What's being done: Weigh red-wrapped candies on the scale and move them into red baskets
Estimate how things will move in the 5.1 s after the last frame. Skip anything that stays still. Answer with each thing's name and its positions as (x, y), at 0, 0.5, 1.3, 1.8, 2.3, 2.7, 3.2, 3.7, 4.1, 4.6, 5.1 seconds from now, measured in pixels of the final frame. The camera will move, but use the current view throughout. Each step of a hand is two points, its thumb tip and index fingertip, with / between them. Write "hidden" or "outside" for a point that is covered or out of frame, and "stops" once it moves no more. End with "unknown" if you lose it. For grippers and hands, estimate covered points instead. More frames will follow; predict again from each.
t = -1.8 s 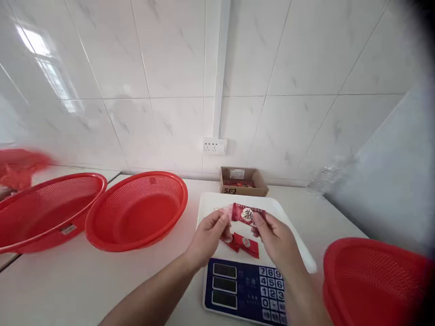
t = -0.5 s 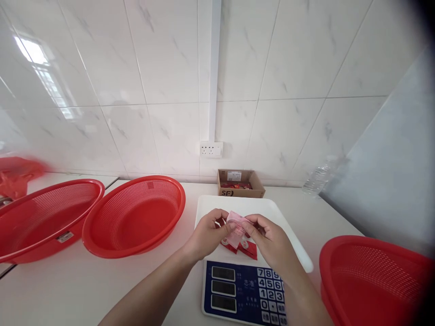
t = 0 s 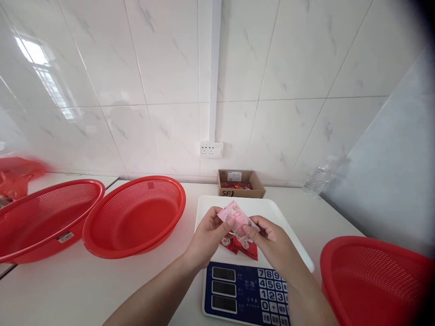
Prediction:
pink candy packet: (237, 220) (239, 226) (240, 232) (240, 231) (240, 231) (239, 230) (240, 231) (239, 228) (237, 225) (236, 224) (239, 225)
left hand: (235, 218)/(229, 218) (236, 221)/(234, 225) (235, 219)/(242, 236) (239, 225)/(245, 238) (244, 229)/(248, 241) (241, 229)/(247, 238) (243, 231)/(245, 245) (243, 230)/(238, 227) (240, 228)/(237, 224) (236, 222)/(229, 230) (233, 218)/(231, 225)
right hand: (243, 224)/(241, 230) (250, 218)/(252, 234) (248, 218)/(258, 240) (248, 218)/(258, 240) (243, 222)/(251, 240) (240, 225)/(251, 241) (242, 226)/(249, 244) (241, 224)/(252, 241) (240, 223)/(237, 231) (237, 225)/(236, 231) (242, 221)/(244, 232)

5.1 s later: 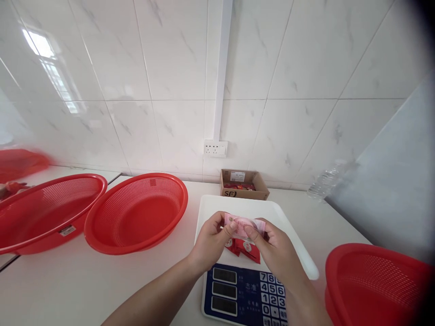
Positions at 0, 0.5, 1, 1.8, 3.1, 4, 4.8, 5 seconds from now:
left hand: (237, 220)/(235, 226) (241, 226)/(238, 230) (238, 220)/(236, 225) (235, 218)/(239, 223) (233, 219)/(231, 229) (237, 226)/(235, 240) (228, 220)/(227, 238) (232, 226)/(230, 244)
right hand: (246, 223)/(247, 234) (244, 225)/(247, 237) (243, 225)/(246, 237) (245, 223)/(249, 239) (260, 216)/(257, 225) (262, 217)/(264, 230) (255, 221)/(259, 243) (260, 218)/(264, 240)

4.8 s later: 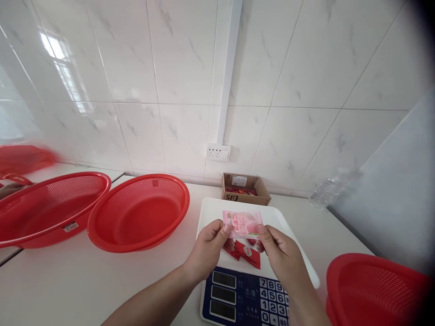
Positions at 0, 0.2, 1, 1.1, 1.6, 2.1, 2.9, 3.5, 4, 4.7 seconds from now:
dark red candy packet with white emblem: (256, 243) (256, 243) (256, 243) (256, 243) (256, 243) (259, 237) (263, 250) (256, 267) (263, 270) (265, 271)
pink candy packet: (243, 224) (246, 233) (253, 230) (259, 229) (242, 220) stops
red-wrapped candy with round label: (231, 248) (231, 248) (231, 248) (231, 248) (229, 241) (225, 232) (228, 232) (234, 234) (237, 236) (240, 242)
left hand: (231, 223)/(229, 241) (235, 229)/(232, 247) (225, 217)/(227, 233) (230, 228)/(231, 223) (222, 239)/(234, 231) (229, 229)/(225, 218) (228, 217)/(222, 221) (231, 222)/(222, 226) (240, 228)/(236, 237) (238, 227)/(240, 245)
right hand: (258, 225)/(261, 248) (262, 223)/(266, 245) (267, 221)/(277, 245) (272, 220)/(279, 241) (262, 224)/(261, 212) (255, 238)/(250, 224) (255, 252)/(256, 248) (239, 235)/(237, 247) (244, 237)/(244, 255) (246, 236)/(258, 257)

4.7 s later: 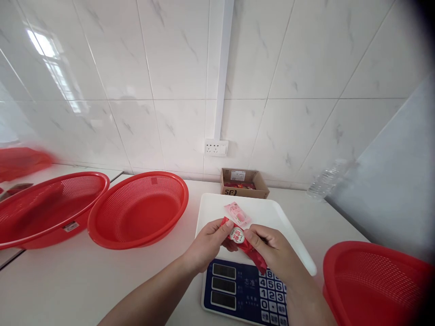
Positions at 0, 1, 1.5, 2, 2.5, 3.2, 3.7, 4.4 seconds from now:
dark red candy packet with white emblem: (258, 260) (258, 261) (268, 244) (267, 245) (262, 250) (261, 245) (262, 244) (242, 230)
red-wrapped candy with round label: (237, 235) (234, 224) (225, 232) hidden hidden (221, 222) stops
red-wrapped candy with round label: (244, 243) (244, 243) (244, 243) (248, 231) (247, 229) (249, 219) (246, 232) hidden
left hand: (235, 220)/(237, 237) (228, 214)/(234, 230) (224, 222)/(225, 212) (241, 232)/(247, 234) (243, 224)/(236, 235) (230, 212)/(225, 226) (233, 219)/(230, 229) (235, 226)/(233, 243)
right hand: (244, 228)/(256, 248) (241, 234)/(254, 249) (257, 222)/(256, 228) (253, 221)/(252, 224) (252, 221)/(259, 242) (253, 219)/(258, 238) (256, 217)/(255, 225) (249, 224)/(250, 245)

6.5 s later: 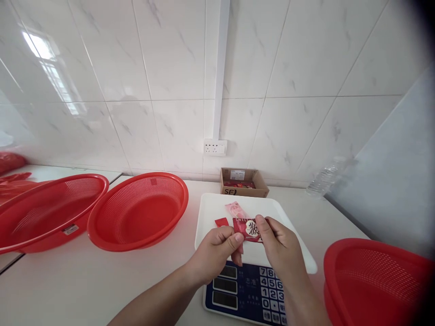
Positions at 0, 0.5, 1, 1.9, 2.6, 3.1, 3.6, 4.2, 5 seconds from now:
dark red candy packet with white emblem: (249, 229) (244, 227) (241, 231) (243, 229) (264, 213) (272, 223) (275, 220) stops
pink candy packet: (235, 211) (235, 211) (235, 211) (235, 211) (235, 211) (235, 211) (248, 215) (268, 214) (250, 228)
left hand: (244, 231)/(240, 253) (244, 232)/(239, 254) (238, 227)/(240, 242) (239, 225)/(240, 238) (230, 219)/(232, 216) (248, 238)/(247, 235) (233, 215)/(240, 213) (251, 227)/(246, 197) (245, 226)/(249, 237)
right hand: (256, 215)/(264, 238) (251, 215)/(260, 237) (247, 224)/(252, 245) (242, 229)/(241, 243) (263, 211)/(265, 221) (263, 218)/(261, 207) (251, 235)/(240, 222) (263, 210)/(263, 199) (242, 225)/(247, 241)

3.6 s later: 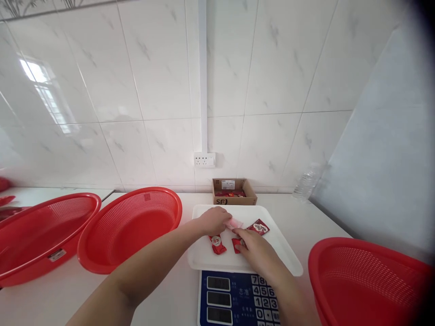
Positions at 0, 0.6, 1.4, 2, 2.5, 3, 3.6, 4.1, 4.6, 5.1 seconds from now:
pink candy packet: (233, 224) (243, 221) (228, 234) (226, 235) (226, 234) (224, 235) (224, 223) stops
left hand: (224, 225)/(231, 223) (238, 235)/(232, 207) (230, 234)/(236, 244) (228, 237)/(239, 250) (228, 237)/(240, 251) (231, 242)/(229, 248) (216, 248)/(226, 235) (224, 239)/(218, 226) (218, 226)/(217, 229) (216, 225)/(215, 228)
right hand: (241, 244)/(231, 232) (247, 218)/(248, 207) (229, 233)/(235, 249) (226, 236)/(228, 256) (227, 236)/(235, 256) (228, 234)/(225, 236) (240, 224)/(244, 211) (226, 231)/(228, 243) (231, 230)/(239, 249) (226, 240)/(237, 255)

